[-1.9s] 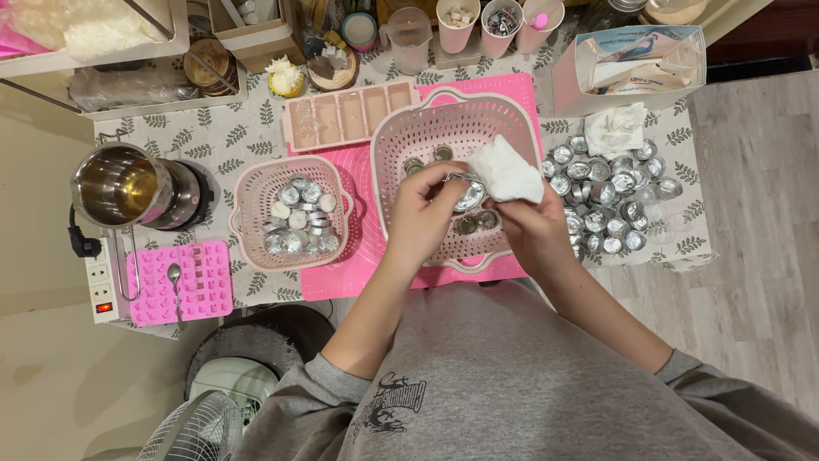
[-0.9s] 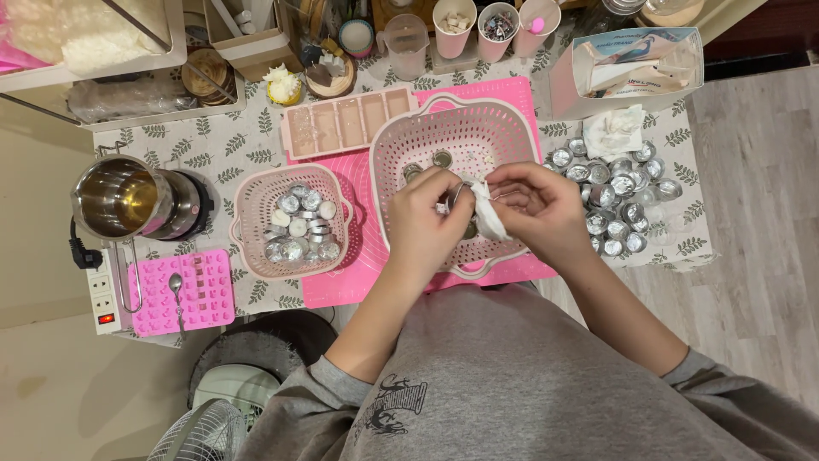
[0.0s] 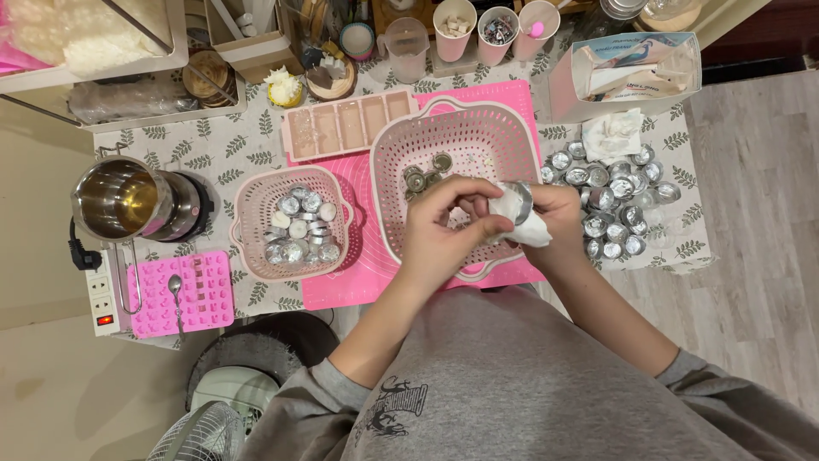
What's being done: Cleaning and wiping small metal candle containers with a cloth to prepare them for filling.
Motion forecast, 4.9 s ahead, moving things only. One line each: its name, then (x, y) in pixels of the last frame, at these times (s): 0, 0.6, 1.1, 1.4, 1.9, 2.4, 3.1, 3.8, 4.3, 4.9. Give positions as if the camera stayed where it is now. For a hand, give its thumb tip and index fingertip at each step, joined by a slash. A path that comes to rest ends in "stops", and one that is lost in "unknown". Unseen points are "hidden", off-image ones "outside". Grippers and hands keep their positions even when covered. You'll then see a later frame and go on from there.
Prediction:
white wiping cloth: (521, 218) (501, 209) (488, 207) (490, 206) (494, 219) (480, 199) (485, 197) (480, 195) (492, 211) (512, 211)
small metal tealight cup: (518, 202) (518, 196) (493, 204) (500, 204) (482, 202) (480, 188) (483, 189) (473, 193) (504, 216) (522, 207)
left hand: (511, 225)/(497, 195) (469, 199)/(474, 187) (463, 199)/(466, 189) (458, 198)/(462, 183) (480, 218)/(469, 191) (470, 202)/(465, 181) (473, 208)/(456, 173) (488, 213)/(475, 201) (452, 192)/(476, 171) (492, 216)/(488, 199)
right hand: (497, 214)/(499, 215) (509, 192)/(507, 180) (502, 197)/(498, 179) (506, 194)/(500, 178) (502, 197)/(504, 187) (501, 182)/(502, 177) (502, 180)/(501, 168) (497, 187)/(497, 174) (501, 202)/(499, 191) (517, 186)/(528, 181)

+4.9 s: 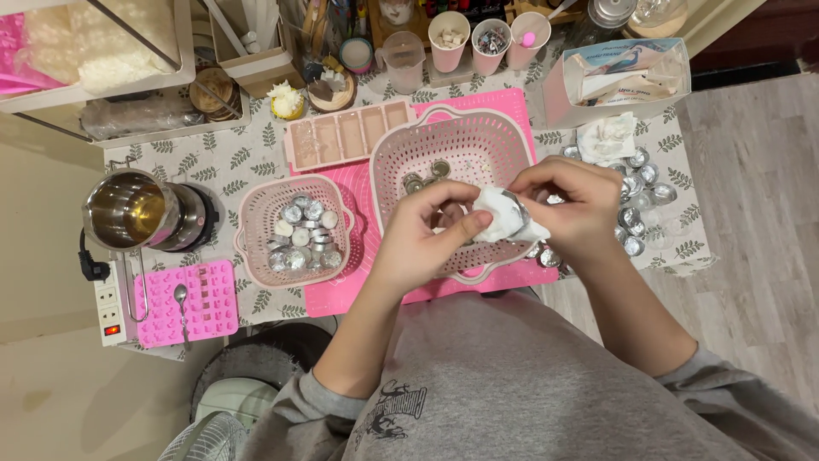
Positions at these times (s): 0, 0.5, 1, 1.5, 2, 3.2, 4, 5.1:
white wiping cloth: (504, 215) (487, 206) (481, 209) (503, 224) (484, 217) (482, 210) (469, 197) (468, 230)
small metal tealight cup: (514, 211) (509, 205) (485, 227) (516, 209) (509, 208) (515, 205) (530, 171) (516, 211)
left hand: (485, 221)/(481, 204) (474, 210)/(480, 196) (465, 203)/(481, 219) (497, 241)/(503, 223) (477, 240)/(489, 193) (485, 224)/(494, 196) (497, 225)/(489, 187) (495, 248)/(492, 221)
right hand: (509, 191)/(519, 186) (506, 217)/(505, 180) (491, 247)/(498, 197) (521, 204)/(508, 197) (524, 187)/(496, 196) (541, 185)/(479, 191) (561, 170)/(496, 169) (525, 213)/(493, 208)

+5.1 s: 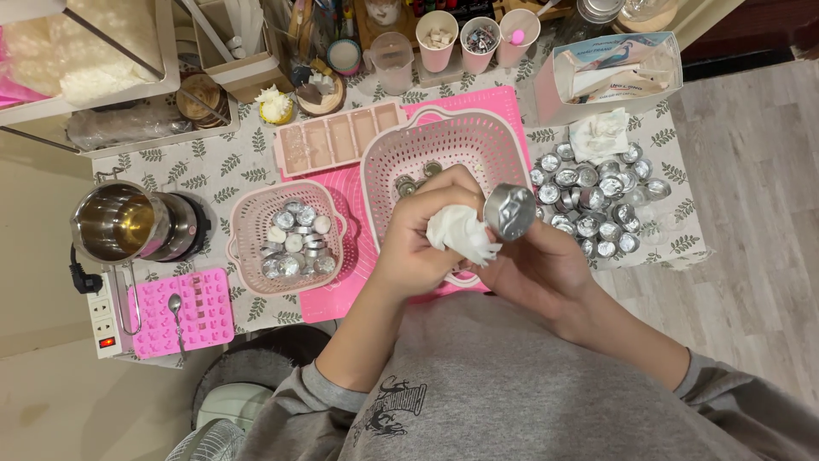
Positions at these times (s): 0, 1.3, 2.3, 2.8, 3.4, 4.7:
white wiping cloth: (461, 233) (443, 171) (452, 179) (465, 187) (427, 209) (407, 213)
small metal tealight cup: (509, 211) (615, 208) (609, 200) hidden hidden hidden
left hand: (488, 251)/(484, 224) (431, 168)/(434, 139) (442, 177)/(446, 153) (423, 189)/(435, 185) (389, 232)/(406, 214) (385, 241)/(369, 221)
right hand: (519, 214)/(486, 209) (645, 235)/(633, 226) (600, 206)/(607, 197) (498, 198)/(490, 201) (454, 190)/(446, 178) (443, 188)/(422, 202)

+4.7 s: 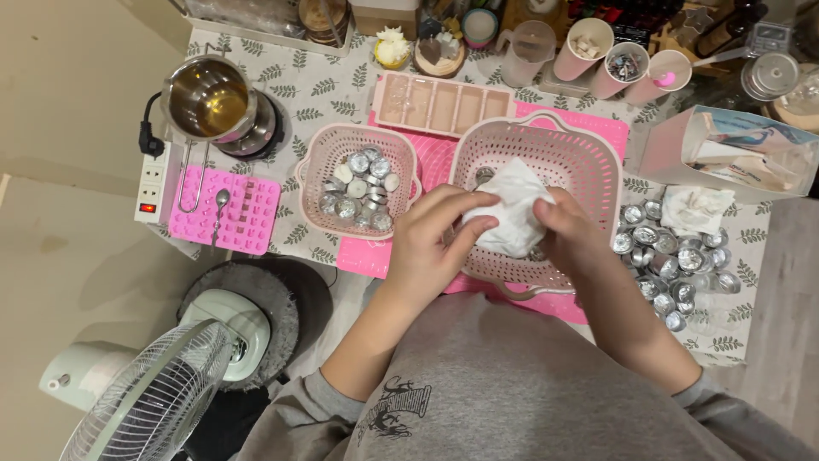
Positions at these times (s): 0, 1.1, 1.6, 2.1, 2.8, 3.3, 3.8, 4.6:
white wiping cloth: (513, 206) (496, 222) (494, 212) (479, 212) (462, 200) (457, 202) (453, 191) (523, 186)
small metal tealight cup: hidden hidden hidden hidden hidden hidden (372, 170) (502, 179)
left hand: (495, 223)/(491, 198) (486, 226)/(481, 196) (478, 203)/(474, 155) (460, 211)/(462, 189) (362, 199)/(363, 183) (374, 179)/(371, 167) (380, 164)/(375, 163) (490, 203)/(512, 151)
right hand: (550, 196)/(515, 201) (513, 189)/(480, 209) (503, 193)/(477, 196) (488, 194)/(465, 201) (466, 186)/(459, 199) (460, 188)/(453, 200) (457, 184)/(448, 198) (526, 193)/(519, 192)

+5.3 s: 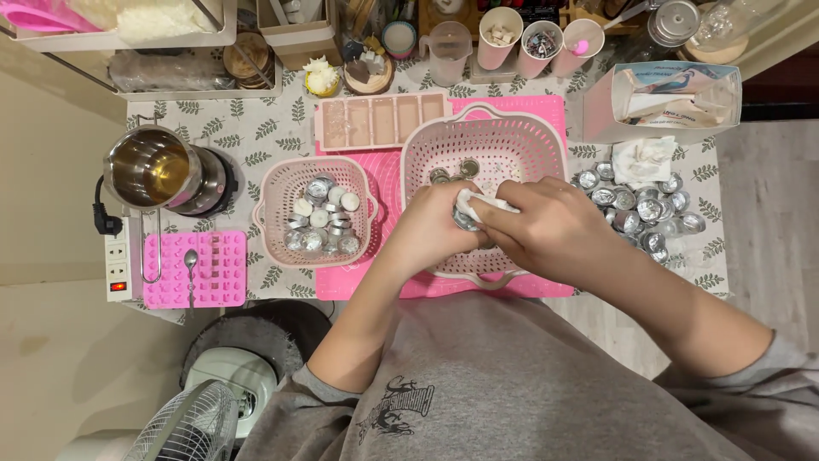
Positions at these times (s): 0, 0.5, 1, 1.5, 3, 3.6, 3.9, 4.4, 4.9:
white wiping cloth: (484, 205) (483, 200) (503, 218) (508, 220) (521, 228) (516, 233) (522, 232) stops
small metal tealight cup: (467, 215) (476, 204) (487, 207) (495, 197) (499, 206) (498, 211) (495, 211) (513, 214) (511, 219)
left hand: (489, 236)/(479, 206) (490, 217)/(483, 190) (490, 209)/(492, 189) (503, 213)/(499, 179) (475, 180)/(505, 158) (491, 191)/(520, 196) (483, 171)/(510, 151) (511, 192)/(549, 172) (516, 168)/(549, 183)
right hand: (487, 230)/(470, 202) (496, 222)/(485, 197) (501, 222)/(517, 241) (508, 210)/(501, 223) (526, 218)/(521, 230) (513, 230)/(511, 234) (525, 220)/(520, 233) (541, 221)/(525, 229) (522, 224)/(522, 236)

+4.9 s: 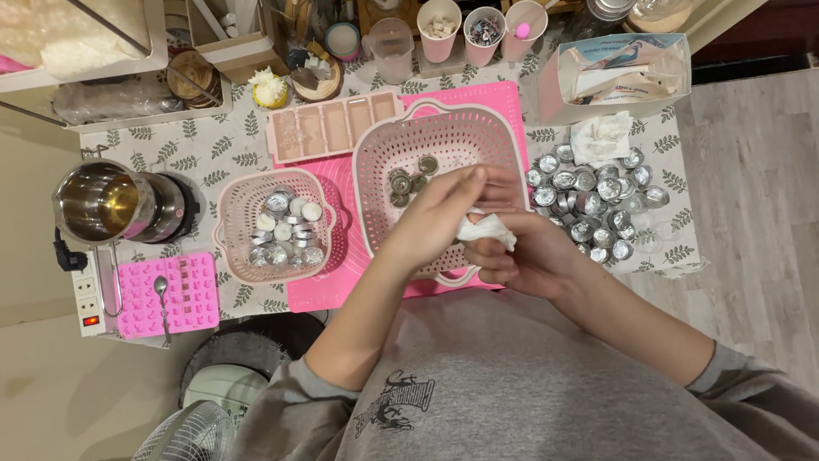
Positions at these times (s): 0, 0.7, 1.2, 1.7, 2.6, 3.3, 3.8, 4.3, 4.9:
white wiping cloth: (486, 230) (502, 213) (456, 194) (437, 197) (462, 190) (455, 188) (451, 186) (467, 193) (456, 208)
small metal tealight cup: (471, 215) (421, 198) (415, 187) (431, 204) (405, 185) (406, 183) (406, 181) (412, 183) (431, 191)
left hand: (468, 164)/(506, 174) (394, 165)/(426, 163) (399, 177)/(415, 162) (413, 174)/(432, 187) (386, 166)/(411, 172) (422, 163)/(427, 174) (391, 157)/(411, 169) (392, 154)/(420, 171) (413, 172)/(431, 178)
right hand: (483, 219)/(485, 231) (513, 210)/(498, 220) (468, 206)/(464, 192) (451, 218)/(436, 199) (467, 197)/(460, 183) (445, 204)/(434, 190) (456, 195)/(461, 205) (469, 194)/(455, 189) (456, 201)/(444, 200)

